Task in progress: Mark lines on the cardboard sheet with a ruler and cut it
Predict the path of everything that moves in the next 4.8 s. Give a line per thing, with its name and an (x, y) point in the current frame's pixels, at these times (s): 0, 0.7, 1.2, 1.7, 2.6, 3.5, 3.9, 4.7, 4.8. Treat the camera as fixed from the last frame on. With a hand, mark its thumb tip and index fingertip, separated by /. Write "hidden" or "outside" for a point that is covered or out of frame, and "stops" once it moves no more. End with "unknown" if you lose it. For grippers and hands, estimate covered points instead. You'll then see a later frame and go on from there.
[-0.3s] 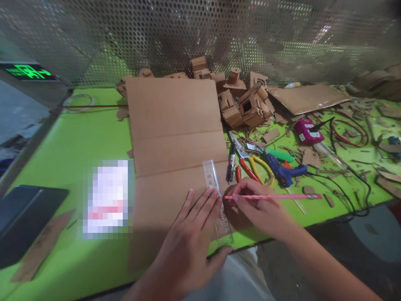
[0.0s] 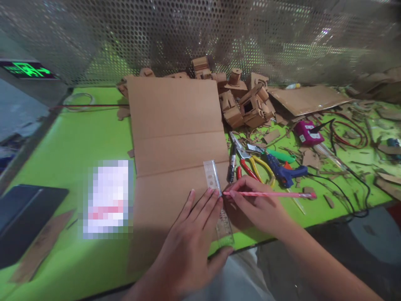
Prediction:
pink pencil: (268, 194) (277, 216) (286, 227) (286, 226) (288, 231) (265, 190) (269, 196) (270, 188) (271, 185)
right hand: (231, 193)/(232, 197) (234, 207)/(235, 212) (239, 220)/(242, 229) (240, 223)/(244, 231) (242, 230)/(245, 240) (229, 186)/(228, 190) (233, 200)/(235, 206) (230, 185)/(229, 188) (231, 183)/(230, 186)

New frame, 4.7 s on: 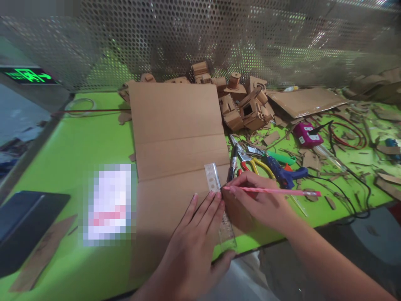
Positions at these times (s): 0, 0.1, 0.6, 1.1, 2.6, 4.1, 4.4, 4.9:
clear plastic ruler: (221, 208) (220, 208) (220, 205) (220, 204) (219, 206) (210, 212) stops
pink pencil: (271, 191) (272, 188) (264, 184) (243, 183) (294, 184) (261, 201) (262, 190) (259, 188)
left hand: (228, 245)/(225, 204) (227, 244)/(226, 204) (232, 253)/(228, 205) (225, 230)/(227, 200) (231, 238)/(219, 191) (216, 241)/(214, 196) (216, 242)/(215, 193) (214, 239)/(212, 191)
right hand: (231, 188)/(231, 191) (233, 186)/(232, 188) (233, 176)/(226, 178) (238, 165)/(219, 154) (249, 159)/(231, 160) (230, 192)/(229, 194) (229, 185)/(230, 190) (228, 182)/(228, 182)

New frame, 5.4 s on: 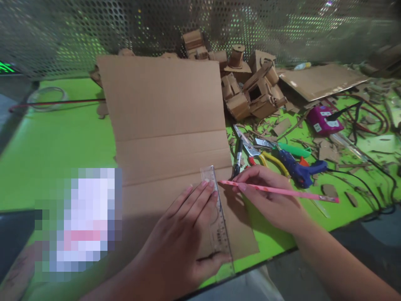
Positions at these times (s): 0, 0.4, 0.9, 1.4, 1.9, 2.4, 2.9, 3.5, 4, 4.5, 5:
pink pencil: (278, 191) (275, 189) (272, 189) (270, 188) (278, 195) (236, 182) (238, 182) (277, 180) (317, 234) (292, 218) (283, 201)
left hand: (227, 254)/(219, 201) (226, 252)/(219, 199) (223, 251)/(218, 200) (224, 252)/(218, 199) (226, 256)/(218, 195) (224, 256)/(216, 196) (227, 272)/(218, 188) (227, 275)/(215, 190) (228, 268)/(220, 189) (229, 262)/(221, 192) (229, 264)/(218, 186)
right hand: (239, 185)/(239, 187) (237, 184)/(235, 184) (235, 183)/(232, 182) (234, 184)/(231, 182) (240, 180)/(233, 177) (229, 171)/(214, 166) (231, 174)/(214, 166) (240, 163)/(220, 160) (264, 216)/(253, 224) (244, 208)/(241, 209) (241, 196)/(236, 196)

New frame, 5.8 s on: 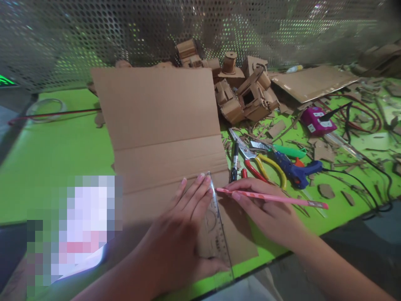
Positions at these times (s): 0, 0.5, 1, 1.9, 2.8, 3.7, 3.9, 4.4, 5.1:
pink pencil: (271, 198) (270, 199) (279, 212) (276, 204) (321, 299) (259, 182) (251, 166) (258, 180) (240, 177)
left hand: (224, 267)/(215, 189) (224, 268)/(215, 188) (225, 268)/(215, 192) (225, 268)/(215, 192) (226, 262)/(214, 193) (225, 264)/(213, 193) (226, 265)/(215, 196) (227, 267)/(213, 195) (228, 279)/(216, 190)
right hand: (235, 195)/(227, 192) (233, 196)/(226, 194) (239, 218)/(231, 223) (235, 210)/(225, 215) (258, 273)/(240, 271) (229, 190)/(221, 197) (223, 175)/(218, 182) (226, 190)/(218, 196) (229, 161)/(213, 153)

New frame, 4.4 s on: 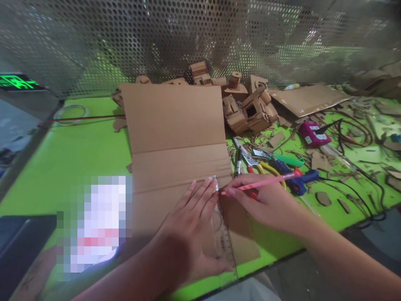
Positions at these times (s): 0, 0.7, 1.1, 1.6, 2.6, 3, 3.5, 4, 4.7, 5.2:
large creased cardboard sheet: (181, 181) (181, 181) (180, 185) (184, 177) (216, 188) (185, 197) (183, 233) (184, 251) (181, 226) (181, 226)
clear plastic ruler: (219, 226) (220, 229) (219, 230) (200, 229) (240, 236) (218, 236) (229, 277) (224, 289) (221, 268) (221, 260)
pink pencil: (261, 183) (245, 180) (234, 136) (302, 131) (323, 146) (253, 135) (273, 151) (283, 220) (292, 236) (289, 233)
left hand: (232, 265)/(220, 196) (233, 276)/(222, 193) (231, 280)/(221, 194) (205, 252)/(216, 196) (251, 253)/(259, 194) (229, 259)/(224, 195) outside/(236, 219) outside/(219, 226) outside/(220, 221) outside/(225, 222)
right hand: (232, 192)/(225, 196) (235, 166)/(221, 159) (227, 134)/(222, 130) (256, 116)/(252, 122) (274, 136)/(267, 140) (222, 136)/(223, 132) (236, 154)/(240, 167) (251, 196)/(236, 183) (239, 233)/(239, 234) (238, 227)/(234, 228)

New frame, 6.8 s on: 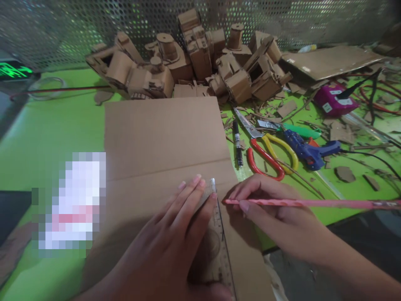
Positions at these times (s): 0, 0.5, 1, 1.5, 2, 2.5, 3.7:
pink pencil: (311, 203) (315, 207) (311, 208) (305, 211) (308, 211) (307, 210) (280, 171)
left hand: (225, 288)/(213, 197) (223, 281)/(212, 198) (227, 289)/(215, 197) (226, 284)/(216, 194) (223, 281)/(215, 196) (224, 280)/(217, 195) (214, 279)/(214, 192)
right hand: (240, 203)/(238, 209) (240, 207)/(238, 211) (239, 202)/(234, 202) (237, 199)/(229, 197) (238, 206)/(232, 207) (238, 209)/(233, 211) (224, 178)/(228, 180)

